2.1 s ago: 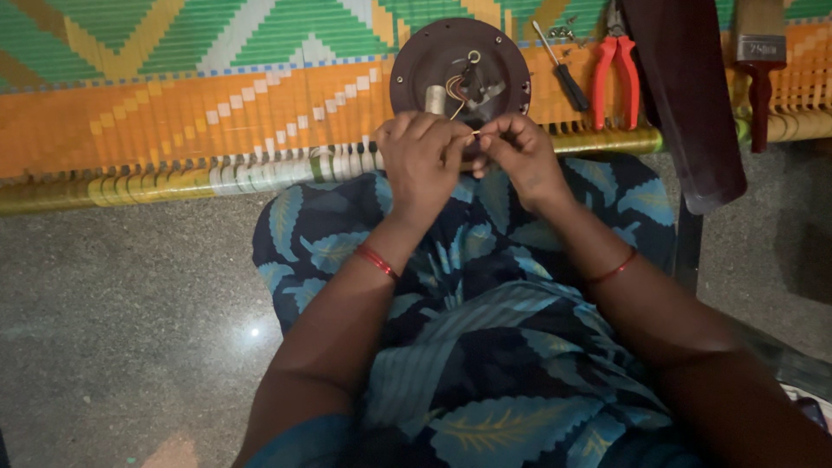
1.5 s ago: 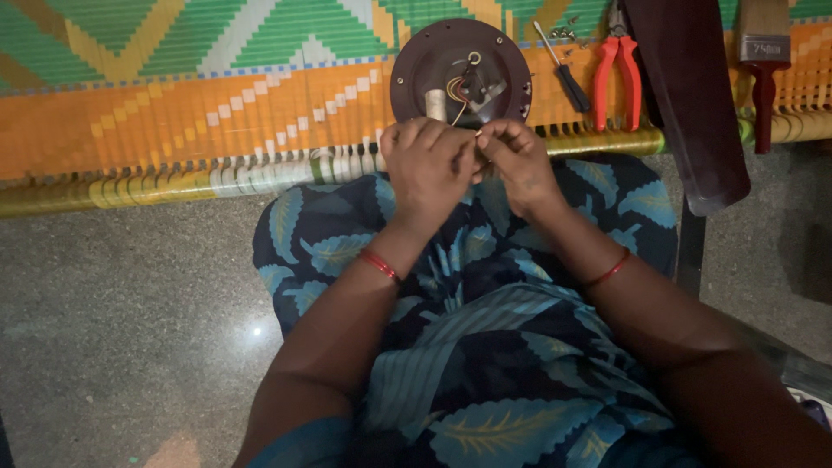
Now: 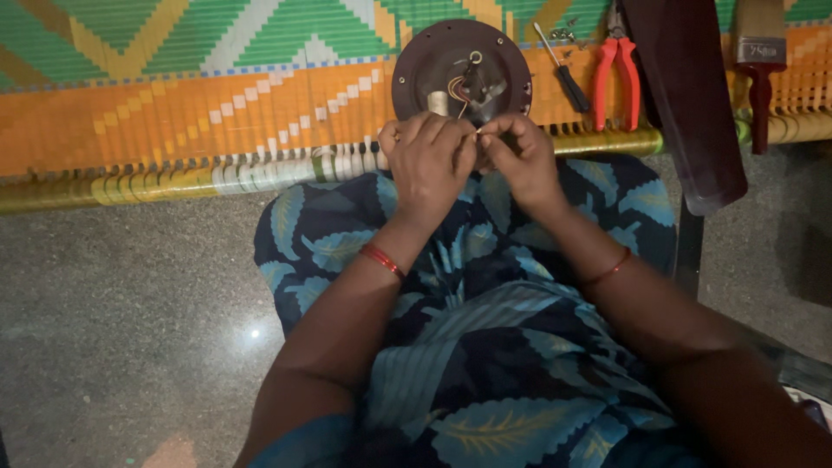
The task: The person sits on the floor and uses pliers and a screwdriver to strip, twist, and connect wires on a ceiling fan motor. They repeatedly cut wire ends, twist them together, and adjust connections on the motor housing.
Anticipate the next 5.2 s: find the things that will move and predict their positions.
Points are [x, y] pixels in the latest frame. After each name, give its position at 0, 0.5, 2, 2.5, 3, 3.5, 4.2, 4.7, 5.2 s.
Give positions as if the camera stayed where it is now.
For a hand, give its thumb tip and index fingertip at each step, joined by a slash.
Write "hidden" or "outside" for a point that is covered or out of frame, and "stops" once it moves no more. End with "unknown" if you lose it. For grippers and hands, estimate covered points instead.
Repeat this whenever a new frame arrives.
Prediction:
left hand: [473, 135]/[466, 133] [476, 136]/[470, 132] [469, 133]/[465, 137] [467, 138]/[467, 141] [475, 139]/[474, 137] [488, 148]/[480, 145] [485, 170]/[484, 153] [485, 160]/[479, 157] [490, 159]/[486, 157]
right hand: [487, 138]/[488, 134] [486, 134]/[486, 134] [483, 135]/[484, 130] [481, 140]/[483, 138] [506, 129]/[499, 134] [502, 138]/[497, 147] [510, 150]/[508, 150] [499, 164]/[505, 148] [503, 156]/[506, 153]

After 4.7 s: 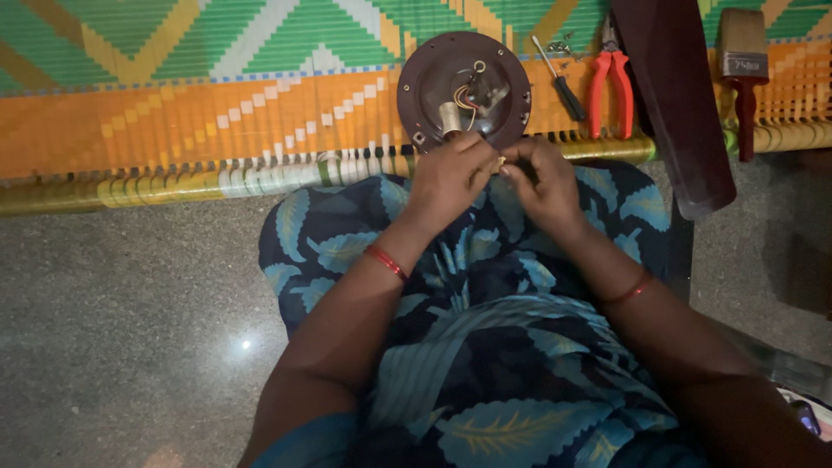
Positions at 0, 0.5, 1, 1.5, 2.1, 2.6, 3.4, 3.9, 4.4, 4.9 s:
left hand: [493, 165]/[488, 162] [498, 164]/[494, 162] [494, 167]/[496, 166] [492, 163]/[490, 163] [493, 159]/[481, 166] [493, 159]/[483, 163] [468, 150]/[457, 150] [470, 159]/[472, 162] [474, 155]/[470, 150] [477, 156]/[470, 150]
right hand: [505, 170]/[511, 155] [509, 162]/[512, 159] [508, 163]/[512, 153] [506, 155]/[501, 159] [499, 163]/[505, 160] [500, 157]/[497, 159] [501, 149]/[498, 154] [493, 162]/[492, 160] stops

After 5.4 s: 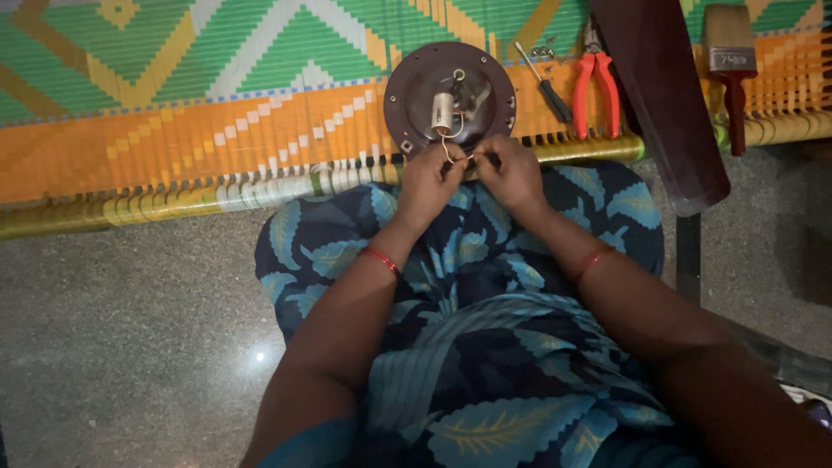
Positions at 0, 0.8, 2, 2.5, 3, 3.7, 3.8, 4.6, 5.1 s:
white capacitor with yellow wire leads: [442, 124] [438, 121] [428, 121] [428, 122] [431, 124] [429, 124] [430, 124] [423, 113] [428, 118]
left hand: [463, 162]/[459, 156] [465, 159]/[464, 155] [459, 155]/[462, 157] [460, 156]/[461, 159] [461, 166]/[462, 163] [460, 167]/[462, 168] [460, 168]/[462, 171] [446, 151]/[454, 154] [454, 155]/[457, 160]
right hand: [478, 157]/[483, 151] [483, 154]/[482, 155] [482, 151]/[479, 154] [473, 163]/[478, 153] [471, 172]/[472, 164] [467, 175]/[469, 167] [468, 176]/[469, 168] [472, 182]/[477, 179] [481, 155]/[482, 152]

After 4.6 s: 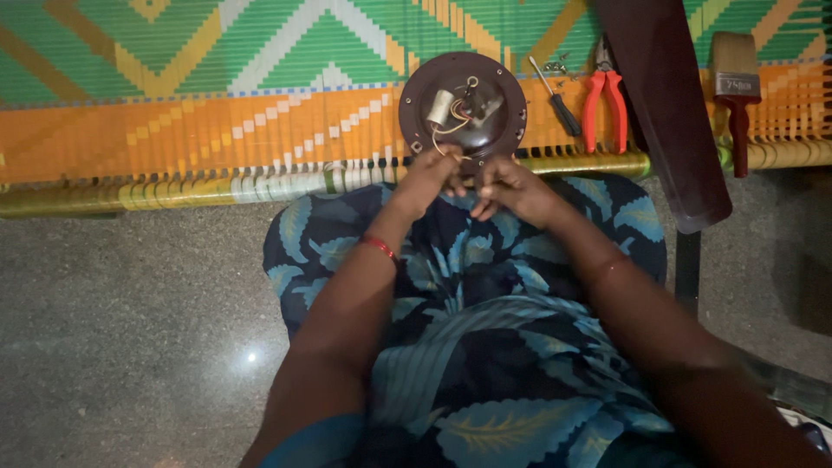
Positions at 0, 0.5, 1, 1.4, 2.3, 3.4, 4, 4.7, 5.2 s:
white capacitor with yellow wire leads: [437, 118] [441, 123] [443, 130] [451, 133] [444, 131] [436, 127] [438, 127] [433, 121] [441, 124]
left hand: [456, 157]/[464, 159] [464, 161]/[466, 166] [472, 162]/[473, 164] [473, 161]/[471, 154] [475, 159]/[471, 155] [467, 156]/[471, 159] [473, 155]/[476, 158] [461, 150]/[465, 156] [467, 155]/[471, 163]
right hand: [481, 187]/[486, 185] [491, 162]/[492, 159] [489, 158]/[485, 161] [488, 157]/[484, 159] [485, 157]/[484, 159] [490, 160]/[488, 152] [486, 155]/[488, 147] [522, 132]/[520, 135] [487, 156]/[482, 158]

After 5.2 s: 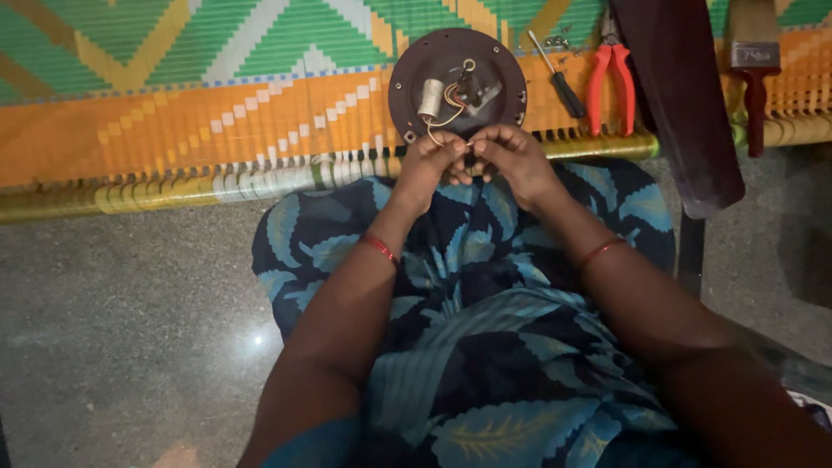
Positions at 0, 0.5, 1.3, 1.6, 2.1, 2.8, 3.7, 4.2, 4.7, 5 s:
left hand: [459, 142]/[464, 151] [464, 142]/[467, 151] [463, 143]/[465, 149] [465, 144]/[467, 150] [468, 143]/[469, 159] [450, 169]/[453, 177] [441, 187]/[446, 183] [443, 184]/[446, 184] [453, 175]/[449, 170] [458, 175]/[452, 169]
right hand: [480, 144]/[475, 146] [482, 143]/[477, 146] [482, 141]/[479, 144] [482, 140]/[478, 144] [484, 137]/[482, 139] [458, 179]/[460, 169] [452, 191]/[447, 184] [453, 186]/[452, 177] [470, 173]/[468, 163] [474, 169]/[473, 161]

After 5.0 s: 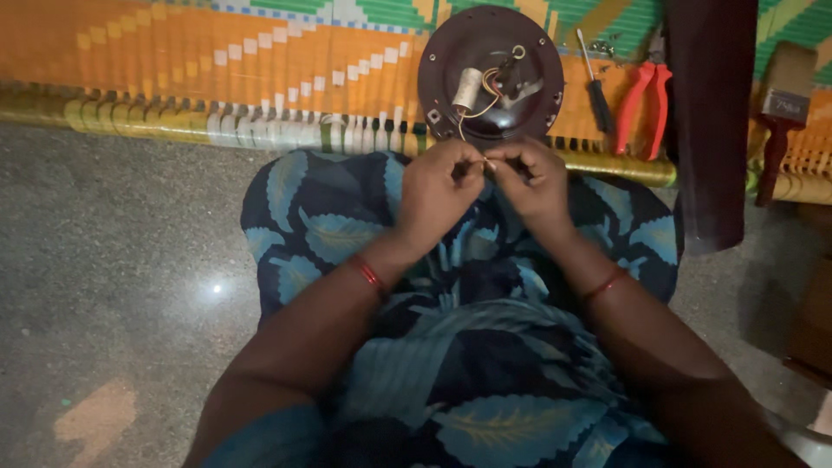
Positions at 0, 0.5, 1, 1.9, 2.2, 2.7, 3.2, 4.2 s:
white capacitor with yellow wire leads: [465, 99] [463, 104] [467, 109] [469, 113] [469, 112] [468, 109] [470, 112] [485, 129]
left hand: [480, 166]/[474, 158] [478, 170]/[474, 159] [466, 159]/[476, 158] [488, 164]/[487, 157] [484, 162]/[488, 158] [478, 152]/[480, 149] [486, 157]/[488, 155] [482, 181]/[480, 181]
right hand: [492, 163]/[493, 155] [493, 165]/[494, 162] [501, 159]/[497, 157] [503, 163]/[507, 157] [499, 162]/[493, 165] [511, 159]/[508, 143] [499, 161]/[500, 157] [484, 193]/[491, 184]

